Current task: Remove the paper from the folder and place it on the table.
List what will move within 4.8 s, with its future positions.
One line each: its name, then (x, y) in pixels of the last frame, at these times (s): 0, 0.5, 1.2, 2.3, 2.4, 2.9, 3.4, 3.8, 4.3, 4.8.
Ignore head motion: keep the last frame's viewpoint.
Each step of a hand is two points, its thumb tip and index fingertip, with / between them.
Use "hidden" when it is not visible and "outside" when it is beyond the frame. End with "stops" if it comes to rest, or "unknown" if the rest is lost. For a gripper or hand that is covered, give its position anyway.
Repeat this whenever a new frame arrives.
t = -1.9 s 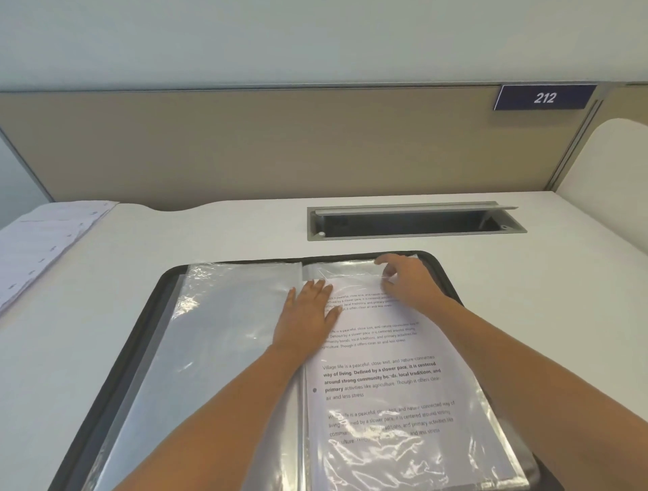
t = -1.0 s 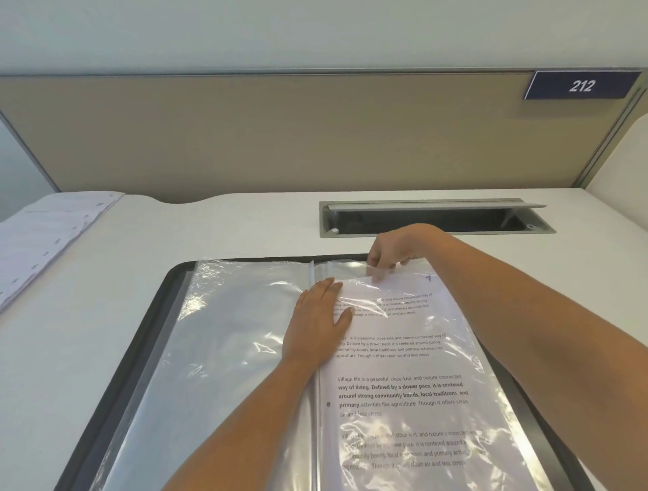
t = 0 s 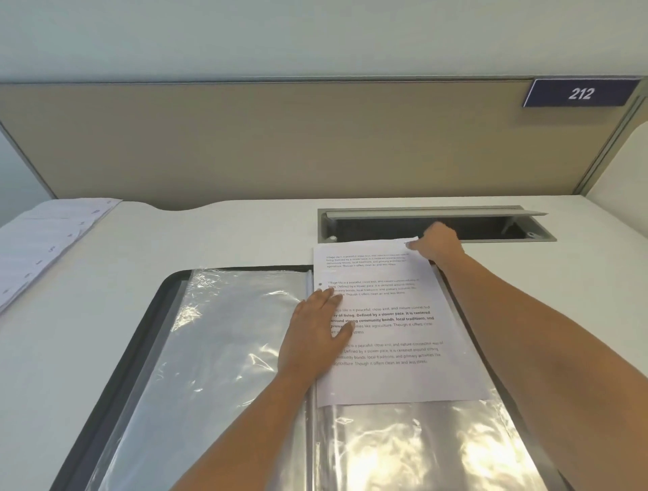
printed sheet numbered 7: (387, 309) (386, 289) (390, 236) (353, 164) (339, 223) (292, 366) (186, 384) outside outside outside
left hand: (352, 314)/(341, 284) (351, 315)/(340, 284) (351, 316)/(341, 285) (307, 293)/(318, 303) (258, 288)/(280, 293) (171, 338)/(200, 359) (75, 407)/(69, 395) outside outside outside
right hand: (408, 246)/(422, 248) (411, 217)/(412, 216) (435, 192)/(437, 194) (451, 148)/(451, 147) (425, 191)/(420, 188) (365, 318)/(360, 307) (285, 350)/(275, 335) (87, 364)/(82, 357) outside outside

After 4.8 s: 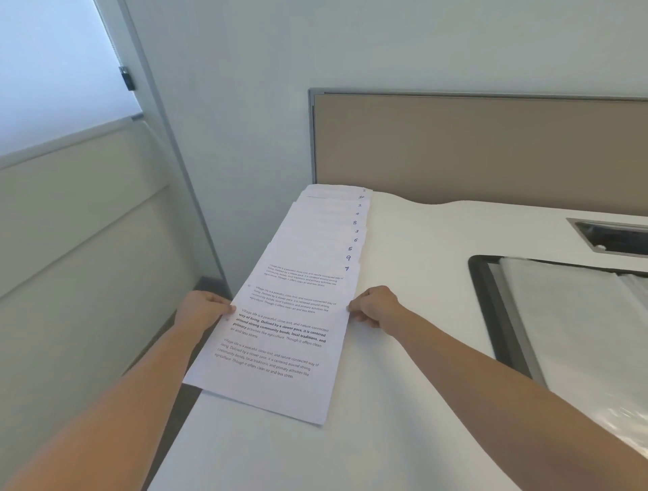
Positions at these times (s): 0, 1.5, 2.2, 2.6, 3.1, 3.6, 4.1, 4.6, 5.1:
black zip folder with clear sleeves: (613, 349) outside outside outside outside outside outside outside outside
left hand: (233, 311)/(230, 310) (538, 341)/(514, 325) (554, 362)/(508, 344) (549, 357)/(498, 331) (578, 367)/(519, 330) outside/(644, 346) outside outside outside
right hand: (351, 312)/(358, 307) outside/(638, 320) outside outside outside outside outside outside outside

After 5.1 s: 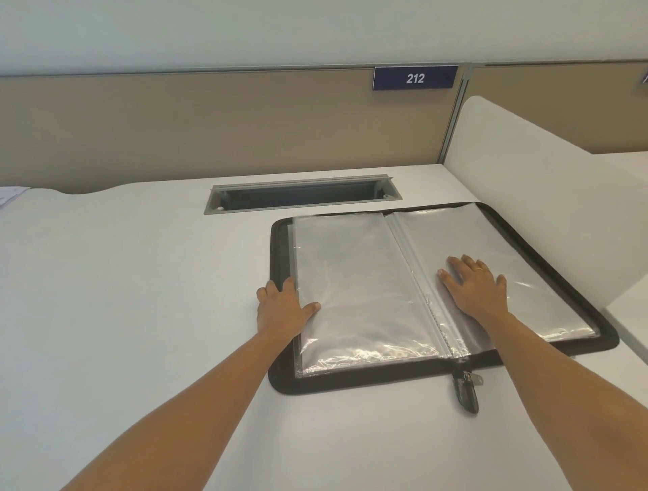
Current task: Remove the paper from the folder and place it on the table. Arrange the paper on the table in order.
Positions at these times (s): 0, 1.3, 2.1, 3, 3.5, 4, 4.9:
black zip folder with clear sleeves: (420, 281) (380, 282) (380, 282) hidden hidden hidden hidden
left hand: (316, 297)/(289, 274) (103, 346)/(96, 321) outside outside outside outside outside
right hand: (442, 271)/(450, 257) (207, 302)/(223, 283) outside outside outside outside outside

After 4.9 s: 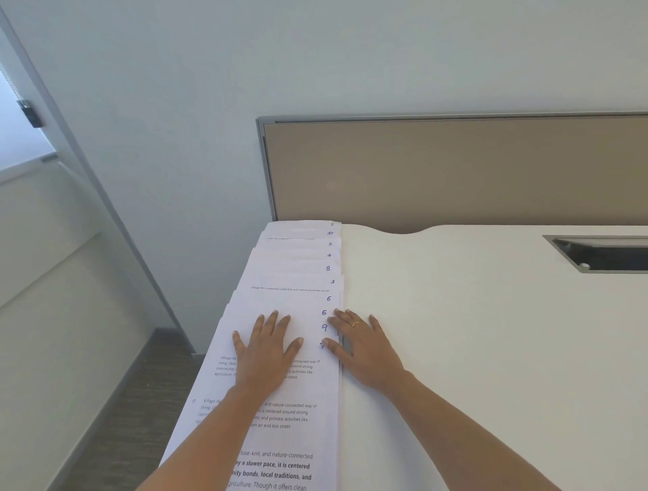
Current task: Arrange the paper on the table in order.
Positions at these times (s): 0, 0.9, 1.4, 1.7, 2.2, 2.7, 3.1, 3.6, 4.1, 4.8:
printed sheet numbered 1: (299, 245) (299, 245) (300, 243) (299, 241) (351, 270) (359, 276) (377, 272) (409, 270) stops
left hand: (298, 332)/(287, 310) (302, 282)/(289, 266) (301, 282)/(289, 267) (302, 282)/(289, 266) (304, 283)/(291, 266) (303, 284)/(291, 267) (302, 284)/(290, 267) (314, 280)/(303, 265) (324, 285)/(310, 269) (303, 258)/(291, 244)
right hand: (325, 338)/(327, 314) (339, 244)/(340, 234) (335, 241)/(339, 235) (335, 241)/(336, 242) (376, 233)/(375, 235) (385, 241)/(383, 234) (372, 272)/(375, 260) (409, 273)/(401, 261) (386, 286)/(387, 271) (357, 239)/(354, 238)

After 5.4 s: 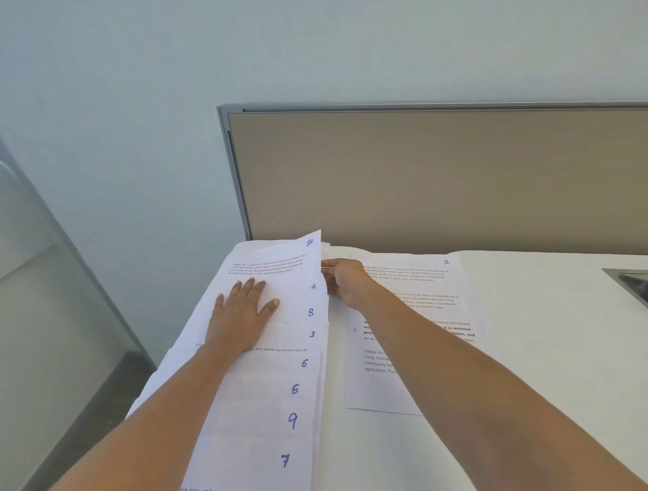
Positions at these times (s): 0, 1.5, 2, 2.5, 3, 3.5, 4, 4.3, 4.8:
printed sheet numbered 2: (273, 244) (281, 245) (293, 224) (355, 252) (465, 300) (554, 343) (559, 325) (554, 323) (547, 322)
left hand: (273, 297)/(261, 277) (273, 298)/(260, 277) (270, 299)/(259, 277) (270, 300)/(260, 279) (330, 301)/(317, 277) (436, 339)/(408, 333) (446, 375)/(429, 372) stops
right hand: (331, 275)/(318, 269) (326, 275)/(325, 272) (323, 254)/(334, 250) (399, 232)/(407, 230) (530, 256)/(525, 255) (590, 292)/(577, 283) (535, 324)/(532, 307) (529, 322)/(528, 304) (528, 318)/(523, 304)

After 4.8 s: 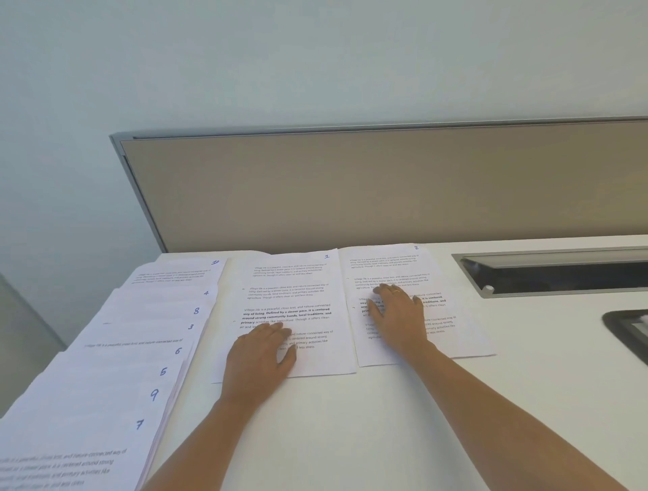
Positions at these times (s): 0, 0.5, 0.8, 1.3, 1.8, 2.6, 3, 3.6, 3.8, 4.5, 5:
printed sheet numbered 3: (137, 332) (137, 332) (137, 332) (137, 332) (137, 332) (137, 332) (137, 332) (125, 340) (128, 338) (182, 401) (248, 366)
left hand: (292, 349)/(287, 345) (281, 339)/(282, 346) (284, 359)/(283, 364) (284, 368)/(281, 373) (283, 367)/(278, 372) (214, 444)/(220, 421) (102, 414)/(112, 395) (108, 381)/(117, 345) (109, 383)/(119, 346) (118, 379)/(115, 347) (111, 381)/(109, 350)
right hand: (370, 298)/(375, 288) (354, 316)/(358, 319) (361, 342)/(370, 344) (365, 349)/(379, 364) (360, 350)/(375, 351) (306, 420)/(324, 412) (198, 365)/(200, 343) (187, 328)/(197, 308) (188, 324)/(199, 308) (223, 332)/(230, 326) (312, 328)/(311, 315)

